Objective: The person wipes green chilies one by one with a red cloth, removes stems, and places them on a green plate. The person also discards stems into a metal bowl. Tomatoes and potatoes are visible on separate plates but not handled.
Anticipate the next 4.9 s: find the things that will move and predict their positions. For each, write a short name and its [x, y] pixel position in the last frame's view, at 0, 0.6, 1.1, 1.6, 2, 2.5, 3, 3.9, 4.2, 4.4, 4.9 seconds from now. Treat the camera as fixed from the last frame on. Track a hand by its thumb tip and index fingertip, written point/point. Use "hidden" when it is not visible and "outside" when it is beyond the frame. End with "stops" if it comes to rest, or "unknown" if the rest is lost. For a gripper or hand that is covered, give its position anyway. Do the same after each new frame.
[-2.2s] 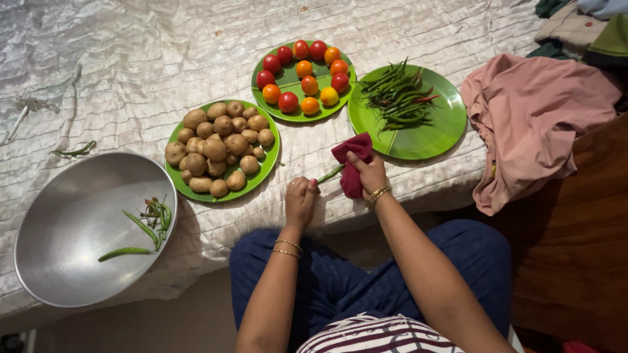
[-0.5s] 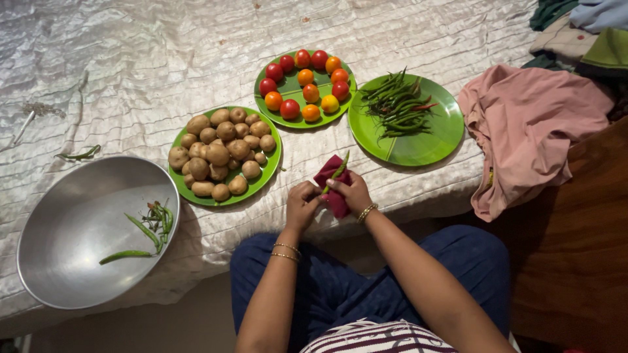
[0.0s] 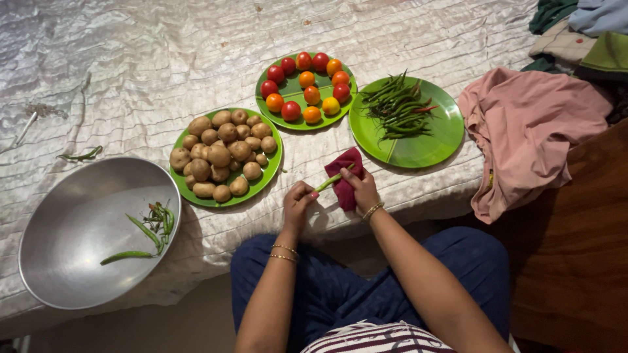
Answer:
red cloth: [344, 176] [333, 182] [336, 185] [345, 179] [364, 166] [347, 171] [331, 176] [331, 178] [330, 181] [329, 183] [342, 187]
green chili: [333, 179] [331, 171] [336, 176] [340, 178] [357, 163] [382, 140] hidden hidden hidden hidden hidden
left hand: [315, 195]/[314, 197] [313, 186]/[314, 190] [324, 195]/[321, 197] [327, 195]/[324, 197] [290, 189]/[299, 195] [369, 159]/[365, 155] [402, 119]/[398, 114] [396, 121]/[394, 113] [282, 185]/[277, 172] [190, 233]/[179, 225] [129, 249]/[122, 239]
right hand: [344, 170]/[343, 167] [327, 183]/[331, 173] [332, 182]/[333, 177] [347, 171]/[345, 168] [363, 159]/[362, 160] [336, 189]/[342, 184] [338, 193]/[346, 188] [338, 192]/[346, 186] [328, 186]/[338, 183] [325, 187]/[335, 184] [334, 188]/[347, 185]

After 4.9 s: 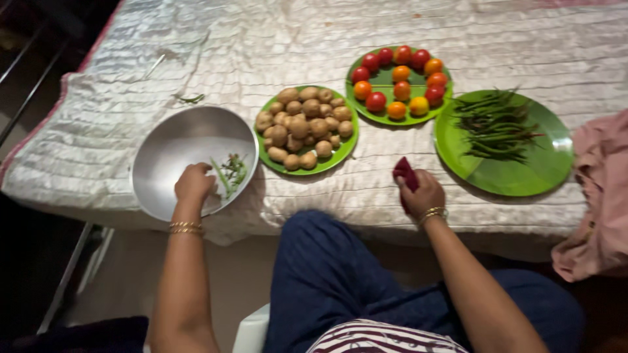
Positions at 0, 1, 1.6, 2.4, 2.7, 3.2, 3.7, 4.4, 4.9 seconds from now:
red cloth: [405, 179] [408, 173] [415, 169] [409, 178] [411, 180] [425, 180] [433, 177] [414, 180] [431, 177]
slender green chili: [221, 176] [221, 156] [387, 159] [419, 163] [423, 165] [407, 177] [408, 164] [423, 174] [414, 175]
left hand: [212, 178]/[209, 169] [217, 169]/[213, 171] [373, 176]/[377, 170] [392, 183]/[401, 174] [398, 184]/[396, 180] [394, 181]/[391, 179] [392, 178]/[390, 166] [393, 183]/[394, 178] [395, 182]/[396, 178]
right hand: [397, 178]/[411, 179] [401, 178]/[416, 174] [407, 168]/[419, 168] [398, 182]/[408, 167] [404, 179]/[408, 170] [429, 172]/[424, 167] [439, 170]/[425, 170] [409, 177]/[414, 171] [433, 170]/[428, 171]

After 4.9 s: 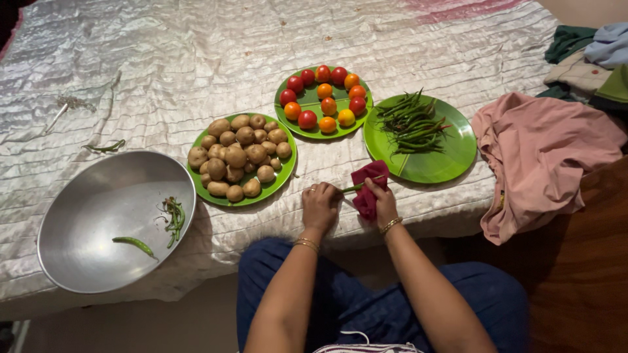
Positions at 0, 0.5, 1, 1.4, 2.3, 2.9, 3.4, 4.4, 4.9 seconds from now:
red cloth: [369, 186] [401, 165] [350, 189] [352, 189] [370, 180] [348, 191] [351, 190] [395, 173] [348, 191]
slender green chili: [353, 188] [346, 174] [348, 181] [353, 183] [339, 166] [355, 180] [358, 180] [342, 174] [349, 175]
right hand: [369, 180]/[365, 182] [402, 157]/[403, 153] [343, 191]/[346, 182] [345, 189]/[349, 182] [366, 173]/[368, 171] [339, 190]/[343, 181] [344, 188]/[347, 183] [396, 160]/[397, 157] [338, 192]/[346, 186]

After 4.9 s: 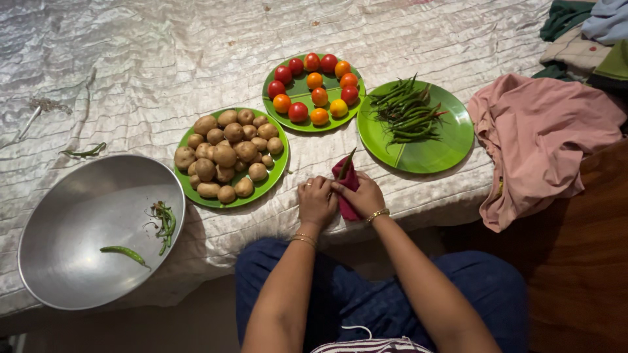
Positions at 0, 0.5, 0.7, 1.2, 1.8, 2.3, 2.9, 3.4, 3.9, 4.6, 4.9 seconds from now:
red cloth: [345, 184] [349, 184] [352, 183] [362, 180] [393, 168] [348, 186] [348, 190] [363, 184] [381, 181] [347, 192] [366, 181]
slender green chili: [345, 168] [350, 171] [353, 172] [357, 176] [341, 173] [328, 212] [365, 199] [368, 186] [358, 185] [344, 191] [376, 168]
left hand: [336, 192]/[332, 185] [339, 192]/[336, 187] [339, 192]/[336, 187] [339, 191]/[336, 189] [335, 192]/[332, 188] [342, 200]/[343, 187] [340, 199]/[339, 192] [336, 198]/[335, 195] [336, 197]/[335, 193] [341, 207]/[339, 201] [334, 188]/[338, 191]
right hand: [334, 186]/[343, 179] [340, 183]/[346, 179] [343, 181]/[348, 177] [356, 175]/[359, 173] [393, 157]/[395, 157] [338, 203]/[346, 183] [341, 195]/[346, 186] [359, 187]/[359, 184] [380, 174]/[375, 168] [339, 204]/[347, 189] [363, 177]/[363, 176]

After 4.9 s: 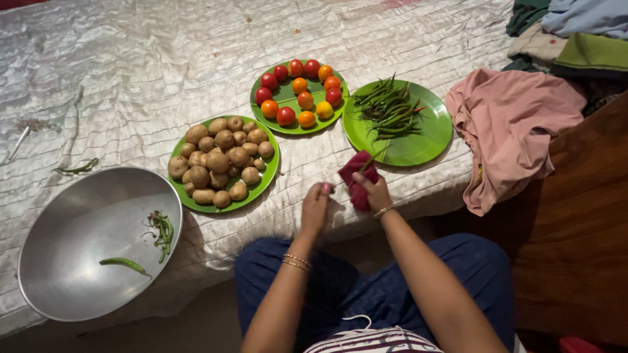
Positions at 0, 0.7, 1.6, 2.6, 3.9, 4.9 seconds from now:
slender green chili: [367, 165] [368, 162] [364, 169] [344, 175] [333, 174] [343, 188]
left hand: [329, 185]/[332, 188] [454, 251]/[448, 228] [345, 190]/[340, 189] [322, 186]/[321, 185] [314, 183]/[318, 187] [329, 195]/[330, 198]
right hand: [355, 174]/[355, 173] [354, 175]/[354, 173] [353, 176]/[354, 170] [367, 168]/[367, 167] [341, 187]/[347, 173] [351, 183]/[351, 178]

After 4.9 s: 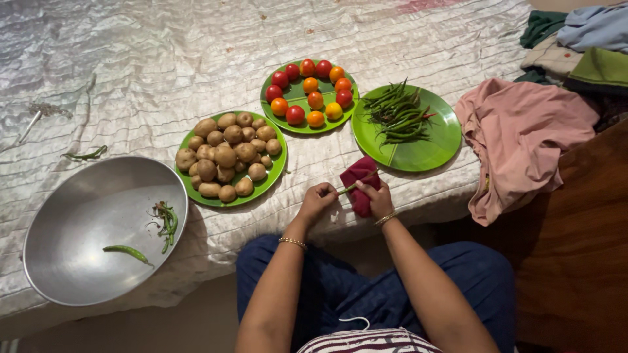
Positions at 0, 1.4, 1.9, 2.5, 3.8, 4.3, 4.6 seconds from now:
red cloth: [360, 183] [356, 184] [351, 188] [382, 181] [377, 181] [350, 190] [369, 184]
slender green chili: [350, 188] [357, 178] [355, 183] [355, 183] [319, 162] [361, 182] [357, 186]
left hand: [336, 195]/[336, 198] [339, 195]/[340, 196] [339, 198]/[339, 199] [328, 193]/[328, 195] [317, 187]/[322, 188] [337, 202]/[338, 200] [331, 197]/[332, 197]
right hand: [359, 183]/[358, 179] [351, 188]/[352, 180] [346, 193]/[350, 184] [383, 175]/[379, 174] [382, 175]/[380, 175] [345, 193]/[345, 185] [370, 179]/[367, 178]

